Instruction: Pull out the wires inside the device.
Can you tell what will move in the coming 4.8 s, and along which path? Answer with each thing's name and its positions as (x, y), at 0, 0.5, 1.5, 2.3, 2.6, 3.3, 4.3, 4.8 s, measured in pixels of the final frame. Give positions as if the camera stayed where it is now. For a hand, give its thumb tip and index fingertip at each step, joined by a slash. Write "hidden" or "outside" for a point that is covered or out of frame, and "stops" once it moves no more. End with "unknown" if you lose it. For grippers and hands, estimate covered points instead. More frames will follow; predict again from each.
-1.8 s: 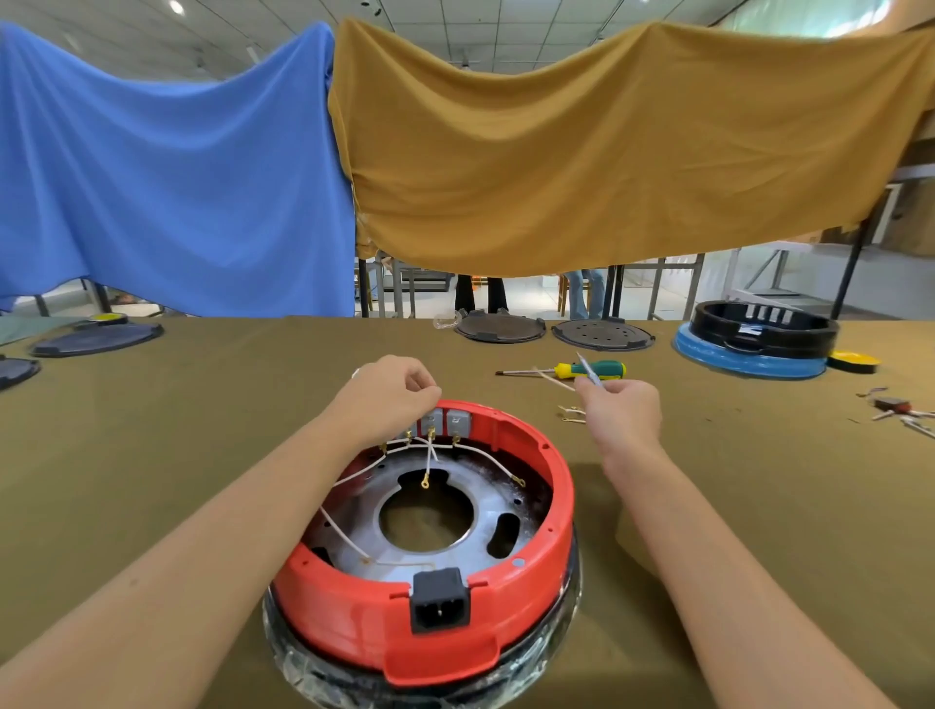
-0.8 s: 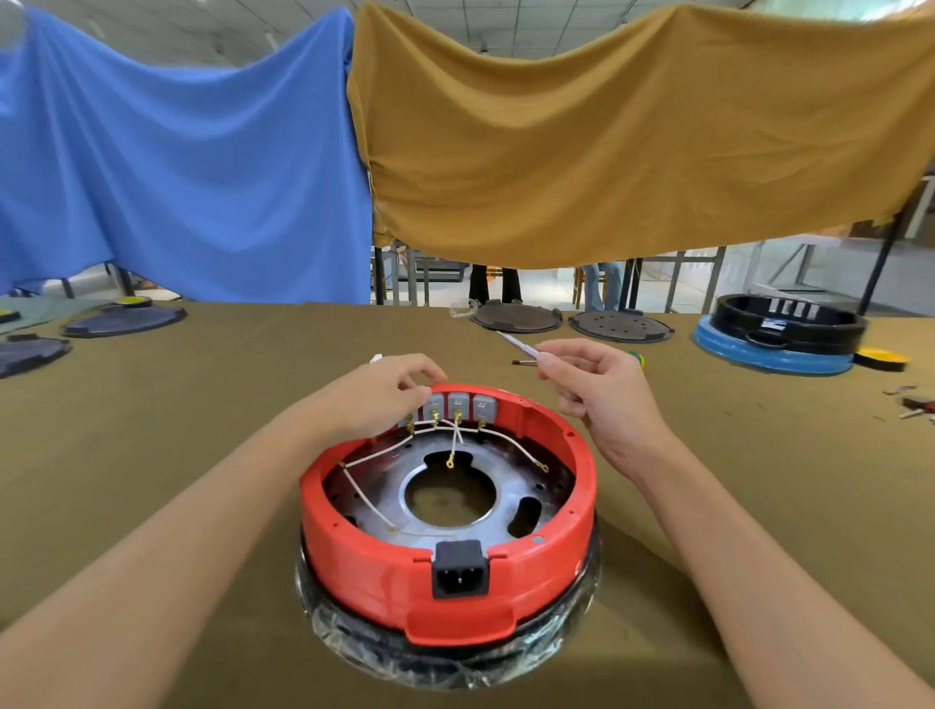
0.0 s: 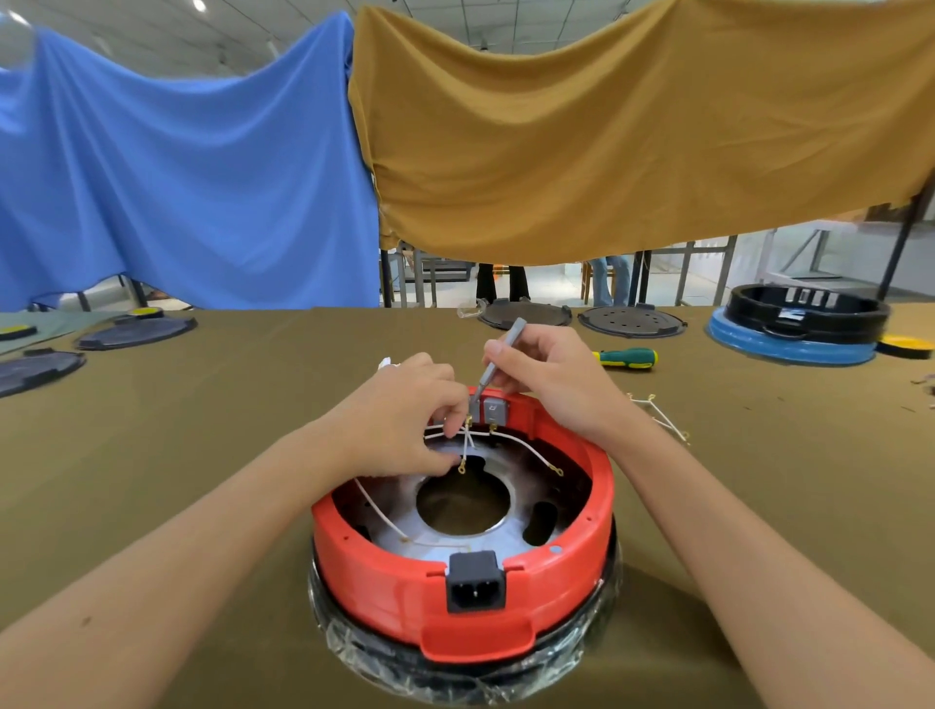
grey pen-shaped tool: (498, 358) (500, 361) (499, 372) (508, 373) stops
left hand: (459, 457)/(451, 431) (465, 455)/(473, 450) (446, 445)/(442, 440) (461, 423)/(445, 432) (456, 430)/(452, 441) (454, 432)/(455, 442) (458, 438)/(459, 452) (459, 437)/(460, 453)
right hand: (488, 345)/(489, 366) (487, 351)/(490, 372) (480, 377)/(483, 390) (486, 374)/(492, 385) (483, 369)/(490, 384) (490, 362)/(495, 383) stops

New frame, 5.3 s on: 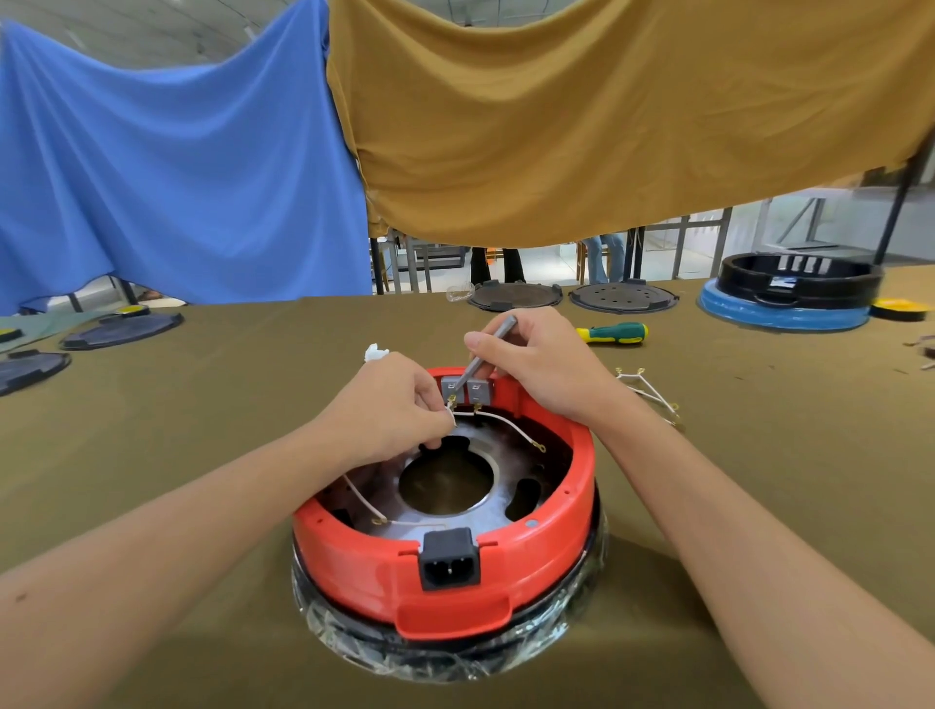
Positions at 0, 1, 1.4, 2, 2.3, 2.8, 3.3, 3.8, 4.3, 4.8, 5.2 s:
grey pen-shaped tool: (488, 349) (487, 353) (488, 353) (487, 354) (486, 355) (485, 353) (485, 356) (487, 356) (495, 349) (512, 323) (511, 320)
short white wire with brass terminals: (449, 411) (450, 411) (450, 411) (449, 411) (449, 410) (450, 410) (450, 409) (458, 410) (453, 421) (463, 377) (462, 368)
left hand: (441, 416)/(442, 432) (441, 418)/(443, 432) (441, 419)/(443, 433) (443, 421)/(443, 433) (443, 419)/(444, 432) (444, 420)/(447, 433) (444, 420)/(446, 434) (444, 420)/(447, 434) (449, 439)/(449, 450) (457, 390)/(451, 402) (456, 374)/(455, 385)
right hand: (469, 335)/(476, 358) (471, 338)/(477, 360) (468, 340)/(472, 362) (469, 340)/(474, 361) (468, 343)/(472, 362) (466, 340)/(472, 361) (465, 343)/(470, 362) (471, 335)/(479, 362) (481, 325)/(487, 355) (505, 302)/(493, 328) (483, 350)/(490, 328)

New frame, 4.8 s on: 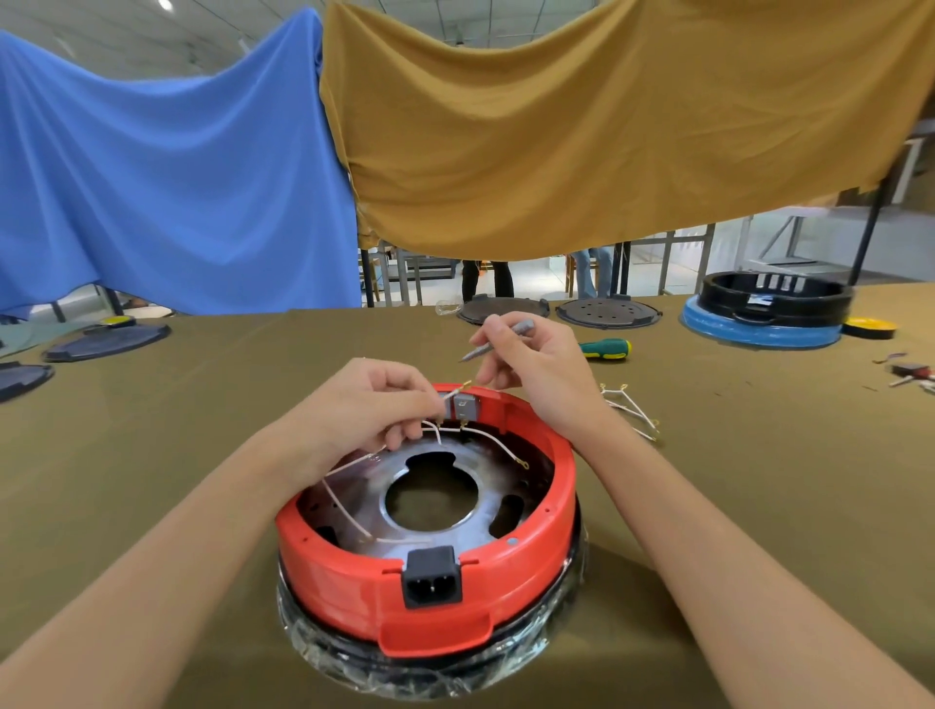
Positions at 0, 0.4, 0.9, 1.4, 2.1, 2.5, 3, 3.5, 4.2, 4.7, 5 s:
red round cooker housing: (428, 520) (428, 520) (428, 520) (428, 520) (428, 520) (428, 520) (449, 537) (459, 550) (444, 576) (435, 590) (432, 585)
grey pen-shaped tool: (497, 342) (496, 339) (494, 347) (503, 338) (626, 330) (629, 373) (594, 344) (551, 367) (493, 382) (494, 393) (490, 399)
short white wire with brass terminals: (449, 395) (448, 386) (451, 388) (448, 373) (591, 369) (597, 395) hidden hidden hidden hidden hidden
short white wire with brass terminals: (437, 433) (437, 433) (437, 433) (437, 433) (437, 433) (437, 433) (437, 433) (437, 433) (437, 433) (437, 433) (447, 503)
left hand: (443, 408)/(436, 419) (442, 391)/(441, 402) (437, 387)/(442, 389) (430, 375)/(435, 380) (392, 386)/(406, 372) (388, 403)/(405, 390) (381, 418)/(413, 412) (404, 419)/(420, 414) (429, 427)/(457, 402) (457, 459)/(455, 454) (464, 456)/(461, 456)
right hand: (490, 322)/(478, 346) (469, 368)/(476, 346) (478, 370)/(484, 352) (479, 356)/(484, 337) (598, 345)/(607, 321) (605, 379)/(604, 366) (605, 328)/(577, 336) (560, 354)/(551, 358) (476, 352)/(491, 381) (478, 356)/(502, 389) (473, 363)/(500, 393)

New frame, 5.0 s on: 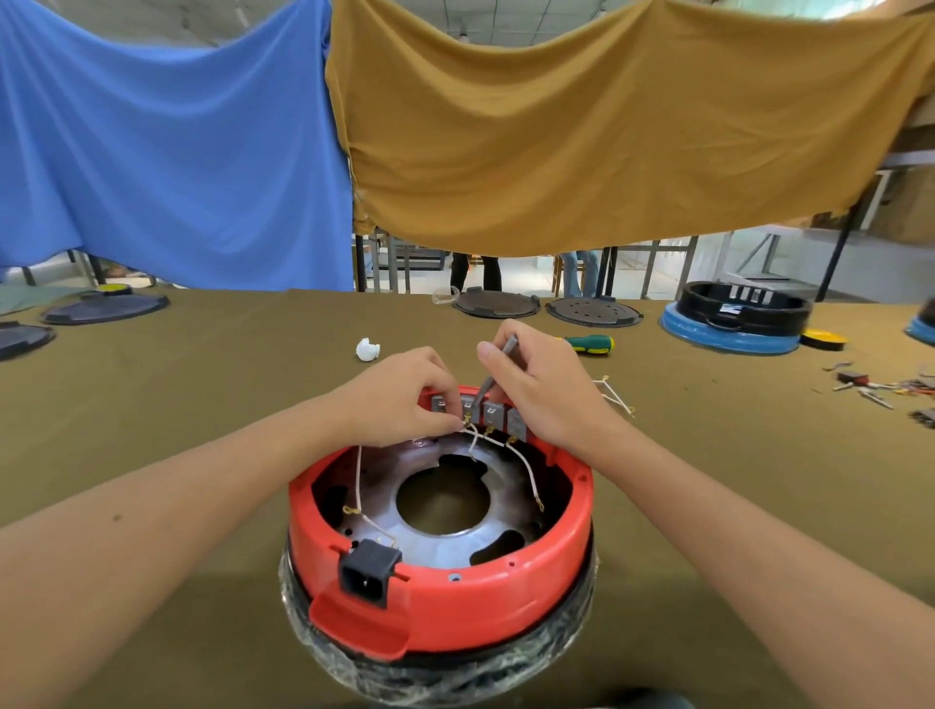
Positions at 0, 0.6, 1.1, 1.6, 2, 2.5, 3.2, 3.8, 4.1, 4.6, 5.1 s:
short white wire with brass terminals: (475, 437) (476, 446) (473, 457) stops

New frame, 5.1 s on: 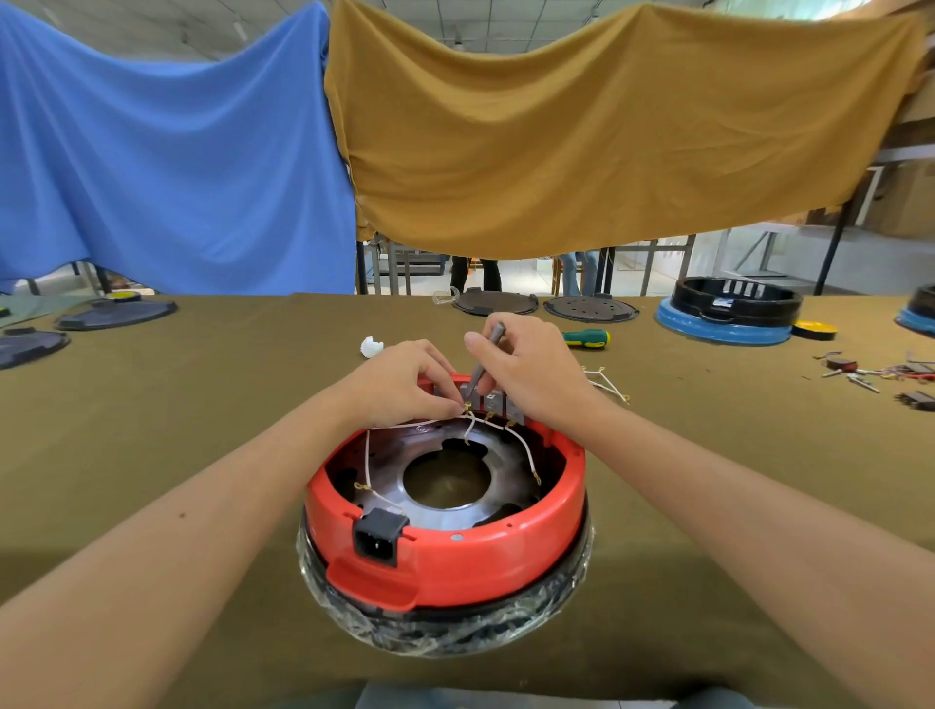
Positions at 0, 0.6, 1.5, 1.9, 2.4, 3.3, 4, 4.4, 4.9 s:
grey pen-shaped tool: (484, 363) (478, 363) (487, 365) (496, 359) (496, 358) (489, 356) (482, 353) (476, 358) (463, 362)
left hand: (460, 409)/(463, 410) (459, 408)/(461, 409) (456, 409)/(462, 408) (456, 408)/(462, 409) (453, 408)/(460, 407) (456, 409)/(463, 409) (448, 412)/(448, 383) (448, 406)/(425, 381) (450, 408)/(432, 389)
right hand: (471, 333)/(488, 362) (454, 349)/(479, 372) (475, 335)/(490, 362) (490, 334)/(499, 361) (487, 334)/(497, 362) (478, 329)/(493, 359) (465, 332)/(483, 362) (458, 338)/(471, 362) (448, 334)/(467, 359)

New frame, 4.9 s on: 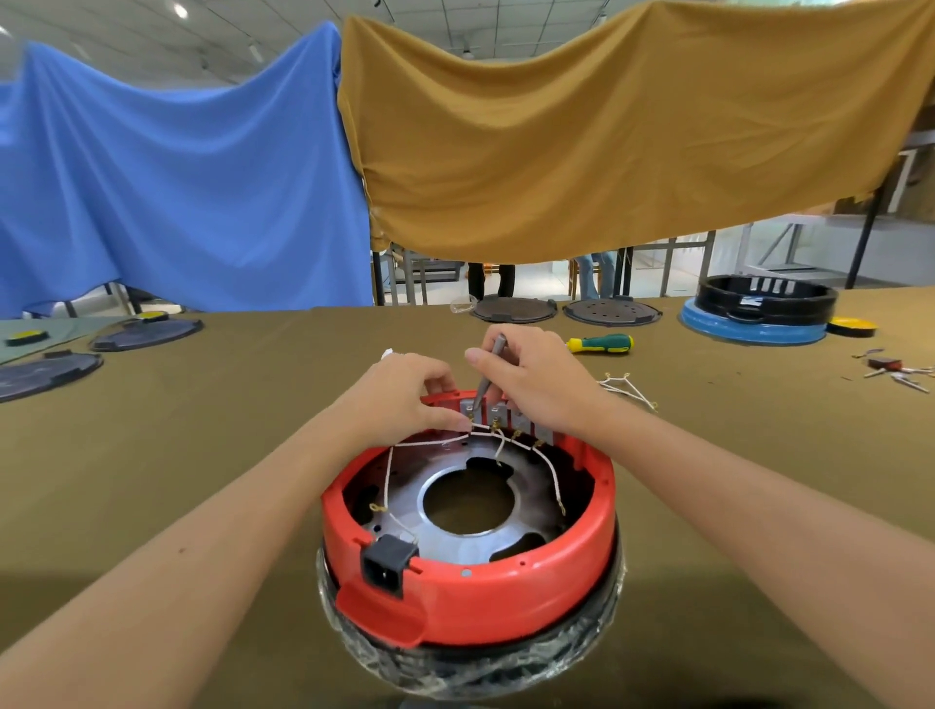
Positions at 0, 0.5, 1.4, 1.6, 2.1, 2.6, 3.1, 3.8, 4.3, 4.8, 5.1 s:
grey pen-shaped tool: (486, 376) (499, 377) (500, 379) (501, 379) (508, 371) (508, 373) (509, 369) (499, 344) (511, 345) (501, 344) (497, 349)
short white wire with brass terminals: (501, 443) (501, 443) (501, 443) (501, 443) (476, 459) (476, 455) (486, 470) (462, 383) (475, 375) (455, 354) (463, 355)
left hand: (474, 422)/(455, 402) (481, 422)/(473, 396) (480, 419)/(475, 395) (479, 422)/(474, 396) (499, 467)/(481, 445) (479, 460)/(472, 453) (489, 456)/(476, 456) (465, 390)/(453, 400) (475, 383)/(476, 367) (442, 349)/(448, 341) (457, 363)/(459, 351)
right hand: (470, 348)/(490, 372) (488, 347)/(502, 376) (489, 346)/(503, 376) (490, 348)/(506, 379) (501, 334)/(514, 369) (501, 339)/(520, 371) (499, 339)/(517, 371) (469, 364)/(467, 355) (483, 357)/(478, 353) (475, 361)/(471, 357) (474, 361)/(464, 354)

